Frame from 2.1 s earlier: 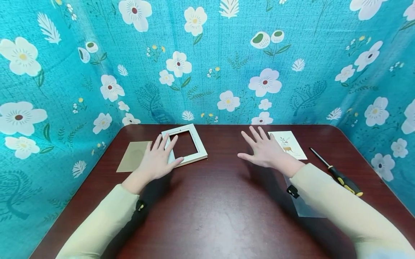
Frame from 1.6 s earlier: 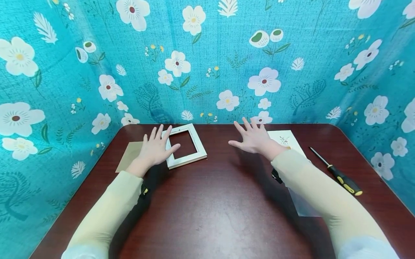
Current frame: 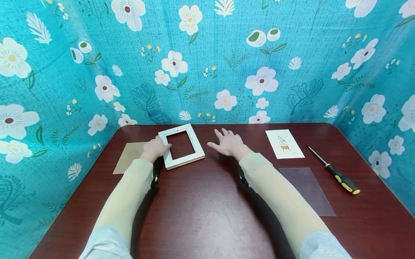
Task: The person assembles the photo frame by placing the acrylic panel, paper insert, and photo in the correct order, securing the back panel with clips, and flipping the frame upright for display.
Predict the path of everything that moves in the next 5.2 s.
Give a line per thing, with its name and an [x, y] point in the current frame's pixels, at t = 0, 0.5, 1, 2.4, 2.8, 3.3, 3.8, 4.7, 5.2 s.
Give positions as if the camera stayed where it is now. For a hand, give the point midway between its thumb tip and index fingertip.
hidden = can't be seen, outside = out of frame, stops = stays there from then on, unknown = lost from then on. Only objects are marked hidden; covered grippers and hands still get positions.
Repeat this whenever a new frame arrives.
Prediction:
white photo frame: [181, 145] [181, 146] [181, 145] [186, 142] [193, 141] [208, 142] [225, 152] [231, 171] [232, 172]
left hand: [166, 142] [167, 146] [166, 144] [172, 142] [178, 139] [191, 140] [206, 146] [214, 161] [216, 161]
right hand: [215, 136] [210, 138] [205, 139] [206, 142] [213, 142] [231, 144] [246, 152] [251, 164] [252, 166]

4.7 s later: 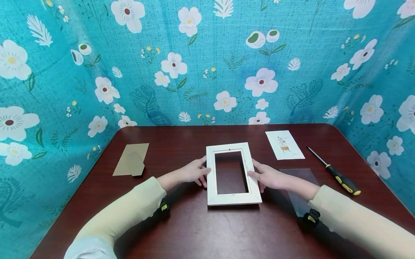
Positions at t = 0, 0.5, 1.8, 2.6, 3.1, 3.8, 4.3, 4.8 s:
right hand: [251, 165] [252, 167] [251, 170] [251, 169] [252, 169] [253, 169] [267, 170] [301, 175]

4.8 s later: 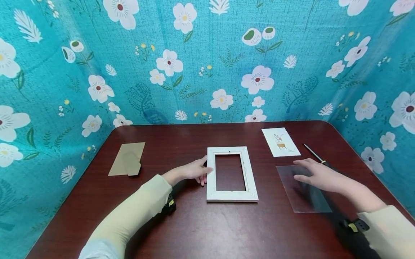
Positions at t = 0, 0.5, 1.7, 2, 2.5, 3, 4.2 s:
right hand: [298, 172] [311, 181] [299, 180] [299, 179] [300, 178] stops

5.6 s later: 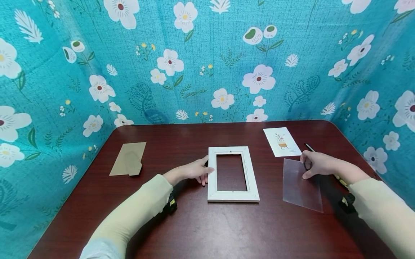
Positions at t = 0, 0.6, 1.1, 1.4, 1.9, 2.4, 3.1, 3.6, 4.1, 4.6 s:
clear acrylic panel: [302, 185] [299, 180] [292, 169] [279, 155] [269, 148] [249, 148] [236, 153] [232, 159] [231, 166] [231, 169]
right hand: [306, 171] [312, 161] [307, 149] [299, 141] [286, 132] [265, 131] [252, 136] [246, 141] [242, 147] [241, 152]

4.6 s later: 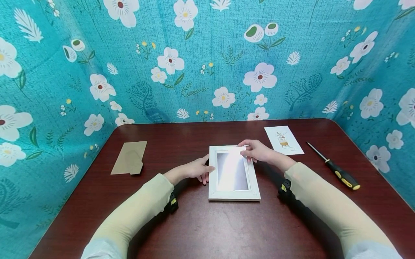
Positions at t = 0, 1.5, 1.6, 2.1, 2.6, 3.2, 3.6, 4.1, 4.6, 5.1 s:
right hand: [242, 151] [240, 156] [240, 156] [238, 159] [237, 161] [240, 156] [251, 148] [274, 138] [293, 132] [293, 139]

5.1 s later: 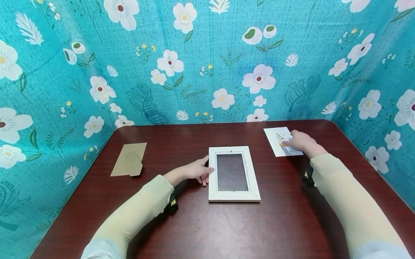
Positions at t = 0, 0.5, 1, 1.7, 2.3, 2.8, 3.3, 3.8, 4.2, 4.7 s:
right hand: [292, 140] [290, 143] [292, 144] [294, 149] [293, 149] [292, 148] [291, 147] [294, 147] [298, 145] [295, 138]

